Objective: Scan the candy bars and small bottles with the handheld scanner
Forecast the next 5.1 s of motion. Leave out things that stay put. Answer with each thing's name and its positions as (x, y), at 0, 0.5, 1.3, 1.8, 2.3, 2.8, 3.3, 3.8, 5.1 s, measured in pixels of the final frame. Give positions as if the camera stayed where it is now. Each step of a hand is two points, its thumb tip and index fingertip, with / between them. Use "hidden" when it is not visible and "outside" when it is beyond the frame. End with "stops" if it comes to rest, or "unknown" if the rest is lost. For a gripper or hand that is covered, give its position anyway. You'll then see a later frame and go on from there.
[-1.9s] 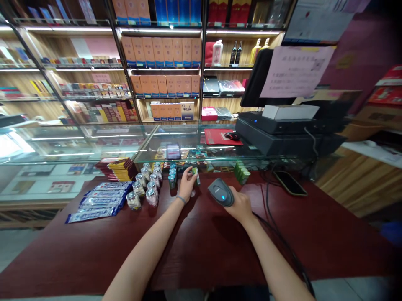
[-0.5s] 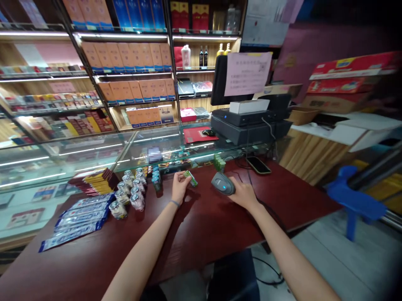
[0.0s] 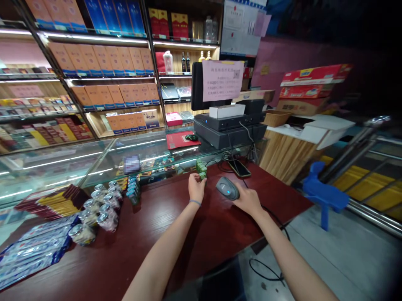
gray handheld barcode scanner: (228, 189) (230, 189) (205, 196) (173, 204) (172, 212) (169, 222) (174, 213) (203, 195) (213, 194)
blue-green candy pack: (133, 197) (133, 197) (133, 197) (133, 197) (134, 201) (139, 203) (140, 203) (170, 184) (189, 167)
left hand: (206, 179)/(199, 176) (208, 177)/(203, 176) (163, 191)/(156, 185) (143, 202)/(125, 190) (137, 201)/(133, 194) (134, 201)/(134, 190) (133, 200)/(135, 190) (170, 185)/(167, 181) (191, 166)/(189, 164)
right hand: (232, 195)/(232, 186) (235, 194)/(234, 185) (210, 200)/(206, 192) (179, 208)/(176, 202) (179, 215)/(173, 205) (177, 222)/(170, 213) (181, 215)/(177, 205) (209, 199)/(206, 190) (219, 197)/(217, 188)

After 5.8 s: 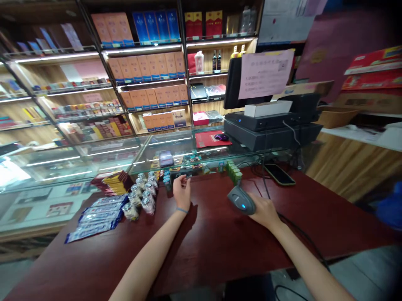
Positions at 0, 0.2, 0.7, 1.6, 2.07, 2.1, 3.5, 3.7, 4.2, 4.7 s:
gray handheld barcode scanner: (242, 201) (231, 201) (200, 202) (198, 215) (202, 209) (203, 208) (259, 183) (256, 182) (239, 186) (208, 199)
blue-green candy pack: (168, 183) (168, 183) (168, 184) (174, 190) (176, 190) (177, 190) (221, 168) stops
left hand: (189, 180)/(185, 176) (174, 186)/(170, 181) (171, 190)/(164, 177) (170, 189)/(173, 182) (173, 189)/(174, 183) (174, 189)/(174, 183) (222, 169)/(219, 166) (221, 170)/(216, 166) (181, 181)/(179, 175) (172, 187)/(164, 174)
right hand: (248, 204)/(243, 195) (237, 205)/(232, 197) (206, 207)/(202, 199) (206, 216)/(200, 206) (209, 212)/(205, 202) (210, 211)/(206, 201) (254, 186)/(263, 181) (252, 186)/(260, 180) (234, 191)/(240, 185) (212, 204)/(210, 196)

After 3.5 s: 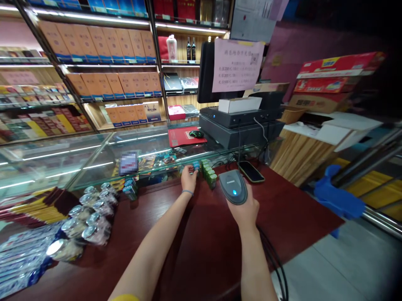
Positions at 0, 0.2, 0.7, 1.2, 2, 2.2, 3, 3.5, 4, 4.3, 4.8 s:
gray handheld barcode scanner: (234, 187) (230, 187) (213, 193) (179, 213) (167, 231) (166, 233) (196, 200) (223, 184) (235, 182) (235, 183) (222, 187)
blue-green candy pack: (131, 192) (131, 192) (131, 192) (131, 192) (135, 202) (135, 203) (153, 195) (192, 178) (197, 172) stops
left hand: (197, 170)/(194, 167) (195, 173)/(190, 168) (145, 193)/(142, 186) (136, 200)/(123, 185) (126, 202)/(129, 189) (128, 201)/(131, 189) (150, 197)/(148, 190) (192, 178)/(190, 174) (197, 173)/(195, 170) (198, 173)/(195, 169) (178, 180)/(174, 173)
right hand: (229, 191)/(237, 185) (227, 191)/(234, 184) (208, 199)/(214, 192) (183, 218)/(181, 209) (178, 231)/(170, 218) (177, 233)/(170, 222) (198, 206)/(201, 195) (220, 191)/(227, 184) (229, 188)/(239, 183) (228, 188)/(238, 183) (218, 193)/(226, 185)

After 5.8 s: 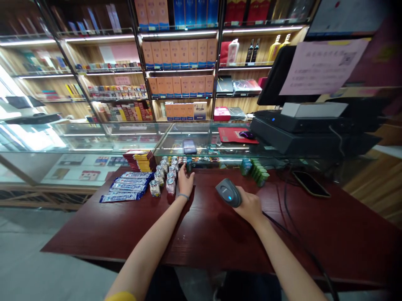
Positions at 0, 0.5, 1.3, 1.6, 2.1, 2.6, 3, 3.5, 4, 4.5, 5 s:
gray handheld barcode scanner: (229, 193) (230, 193) (219, 201) (221, 199) (251, 185) (283, 181) (287, 183) (289, 184) (279, 183) (245, 185) (226, 190)
blue-green candy pack: (189, 167) (191, 165) (200, 176) (200, 176) (216, 173) (248, 171) stops
left hand: (193, 173)/(186, 164) (192, 165)/(190, 160) (199, 172)/(198, 165) (199, 172)/(198, 165) (218, 172)/(213, 169) (249, 174)/(247, 170) (250, 172)/(246, 167) (248, 173)/(246, 169) (238, 173)/(230, 161) (196, 168)/(188, 160) (193, 165)/(185, 159)
right hand: (234, 198)/(233, 190) (234, 197)/(234, 189) (228, 206)/(225, 198) (231, 205)/(226, 193) (254, 191)/(257, 183) (278, 186)/(288, 183) (281, 187)/(292, 184) (281, 187)/(293, 185) (274, 186)/(285, 182) (244, 189)/(250, 182) (230, 194)/(231, 186)

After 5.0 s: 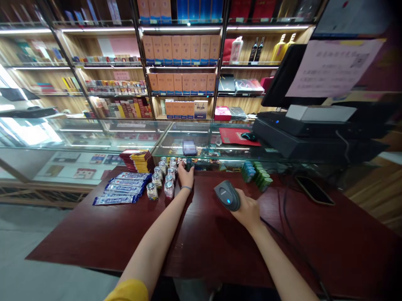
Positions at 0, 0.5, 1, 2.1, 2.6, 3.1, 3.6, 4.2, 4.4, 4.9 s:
gray handheld barcode scanner: (227, 196) (229, 196) (229, 198) (236, 197) (280, 187) (293, 189) (295, 190) (276, 191) (258, 193) (221, 206)
blue-green candy pack: (189, 165) (190, 163) (199, 175) (204, 183) (234, 177) (251, 177) stops
left hand: (192, 168)/(184, 161) (193, 164)/(187, 160) (200, 172)/(198, 171) (207, 182)/(202, 174) (236, 178)/(232, 168) (252, 180)/(250, 174) (254, 179)/(250, 175) (243, 181)/(235, 168) (220, 182)/(214, 170) (168, 193)/(164, 185)
right hand: (232, 200)/(232, 191) (234, 201)/(233, 190) (234, 203)/(236, 192) (240, 204)/(242, 193) (274, 193)/(285, 190) (285, 194)/(298, 192) (285, 194)/(299, 192) (271, 195)/(277, 189) (254, 198)/(260, 190) (226, 212)/(223, 203)

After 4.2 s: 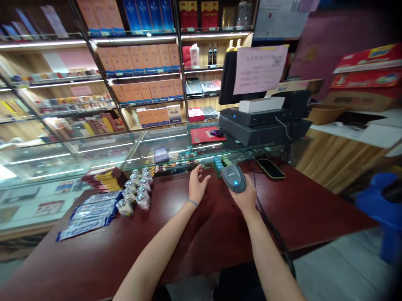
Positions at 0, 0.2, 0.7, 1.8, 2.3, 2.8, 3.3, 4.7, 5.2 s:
gray handheld barcode scanner: (234, 178) (220, 184) (191, 204) (187, 216) (185, 225) (191, 213) (216, 189) (244, 181) (236, 180)
small clear bottle of pink candy: (143, 201) (143, 201) (141, 200) (154, 205) (152, 206) (152, 212) (166, 190) (207, 165) (207, 165)
left hand: (209, 176)/(202, 166) (188, 182)/(181, 172) (136, 206)/(132, 198) (147, 208)/(147, 196) (149, 208)/(145, 196) (143, 209)/(148, 195) (166, 194)/(160, 179) (209, 168)/(206, 161) (205, 173)/(197, 162)
right hand: (230, 183)/(235, 177) (217, 189)/(221, 180) (197, 209)/(193, 201) (194, 215)/(188, 206) (192, 224)/(186, 217) (197, 213)/(193, 204) (215, 193)/(218, 184) (237, 182)/(245, 175) (232, 184)/(238, 175)

